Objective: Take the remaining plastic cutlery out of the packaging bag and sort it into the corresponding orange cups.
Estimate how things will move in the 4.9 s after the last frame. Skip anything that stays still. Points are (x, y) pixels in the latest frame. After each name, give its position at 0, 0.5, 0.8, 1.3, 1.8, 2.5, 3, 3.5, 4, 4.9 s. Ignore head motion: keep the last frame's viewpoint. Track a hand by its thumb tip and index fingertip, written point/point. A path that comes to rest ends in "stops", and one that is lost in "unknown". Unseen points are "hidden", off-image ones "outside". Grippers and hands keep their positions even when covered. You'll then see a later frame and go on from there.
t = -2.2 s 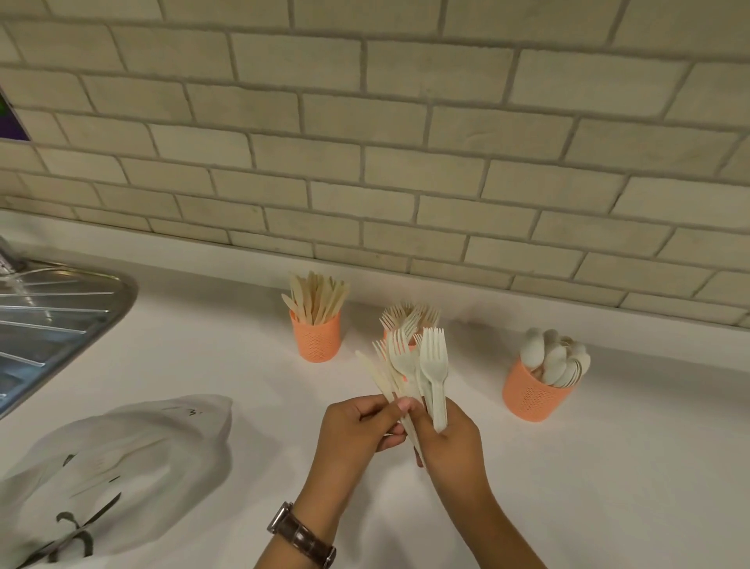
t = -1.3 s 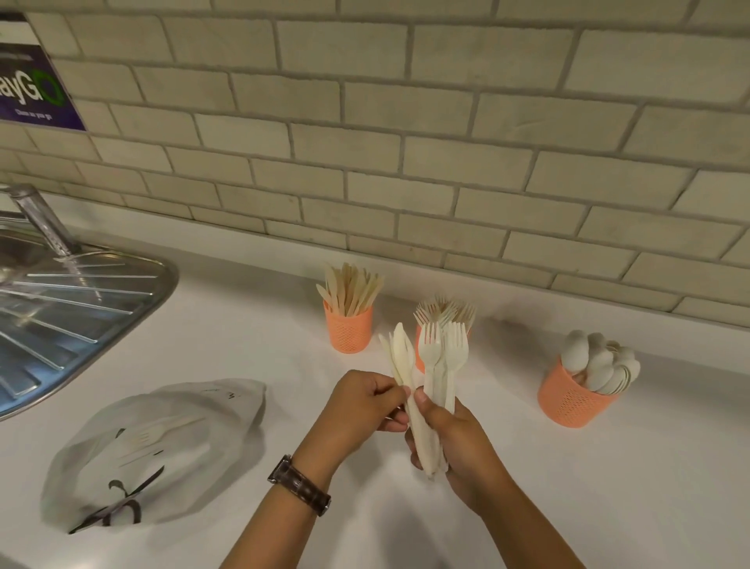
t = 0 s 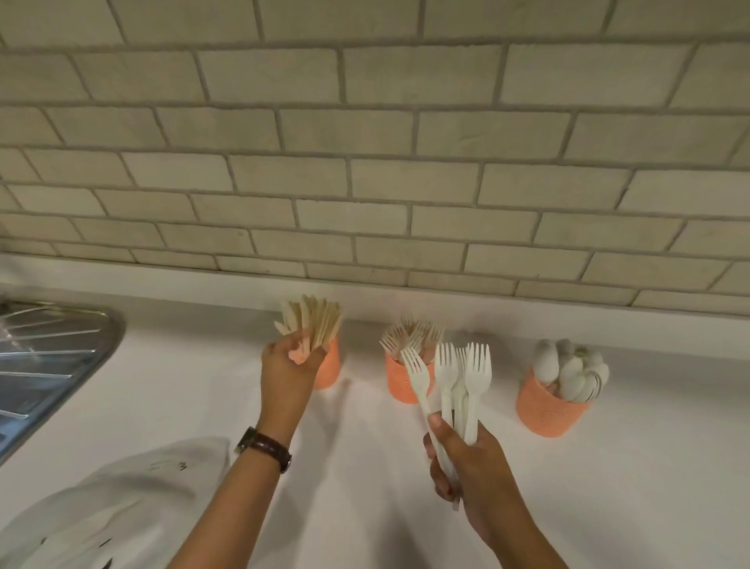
white plastic fork: (430, 417) (434, 424) (397, 337) hidden hidden hidden hidden hidden hidden hidden
bunch of white plastic forks: (463, 405) (478, 409) (529, 412) (527, 404) (502, 403) (484, 414) (408, 344) (411, 348) hidden hidden
white plastic spoon: hidden hidden hidden (553, 408) hidden hidden (529, 422) (519, 433) (591, 422) hidden
left hand: (327, 344)/(318, 331) (439, 428)/(439, 416) (401, 342)/(403, 348) (413, 360)/(399, 345) (503, 419)/(481, 401) (501, 421)/(503, 427) (417, 346)/(423, 338) (422, 359)/(411, 373) (451, 384)/(428, 346) (317, 414)/(332, 411)
right hand: (429, 412)/(431, 429) (450, 425)/(448, 449) (504, 420)/(490, 428) (508, 441)/(468, 426) (477, 442)/(480, 453) (452, 457)/(484, 432) (525, 420)/(508, 428) (514, 433)/(502, 427) (603, 407)/(612, 398) (447, 442)/(441, 411)

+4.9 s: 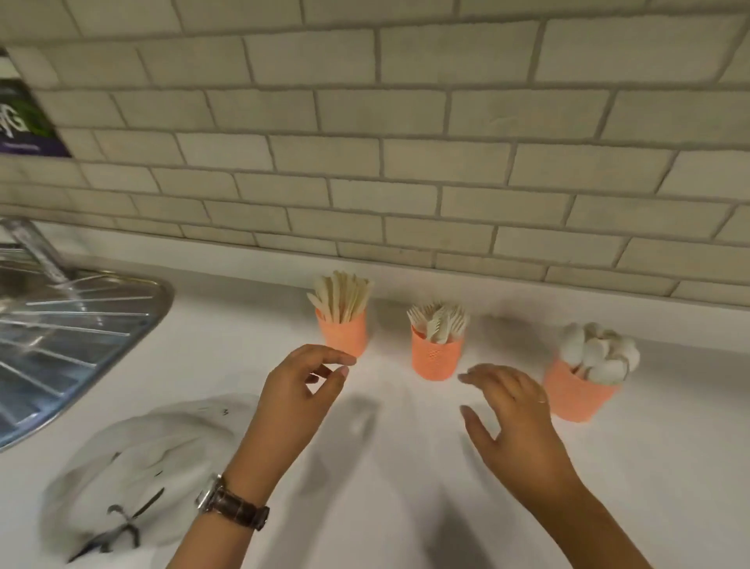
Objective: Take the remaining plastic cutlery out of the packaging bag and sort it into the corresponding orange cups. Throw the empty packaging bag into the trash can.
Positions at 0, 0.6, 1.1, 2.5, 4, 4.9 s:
translucent plastic packaging bag: (141, 481) (96, 461) (85, 449) (160, 414) (160, 414) outside
left hand: (345, 368)/(358, 365) (105, 461)/(129, 430) (79, 398)/(103, 383) (260, 368)/(272, 365) (118, 515)/(139, 498) outside
right hand: (465, 405)/(461, 377) (169, 460)/(163, 450) (157, 451)/(152, 442) (430, 335)/(424, 343) (145, 438)/(190, 346) outside

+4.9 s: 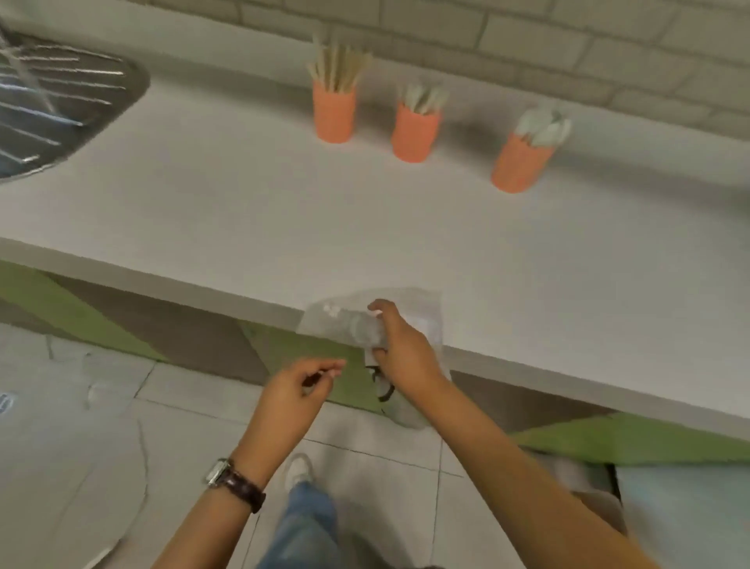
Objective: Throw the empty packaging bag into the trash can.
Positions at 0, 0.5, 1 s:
translucent plastic packaging bag: (381, 343) outside (687, 556)
left hand: (335, 372)/(350, 363) outside (618, 526)/(629, 536)
right hand: (383, 345)/(368, 309) outside (690, 565)/(698, 568)

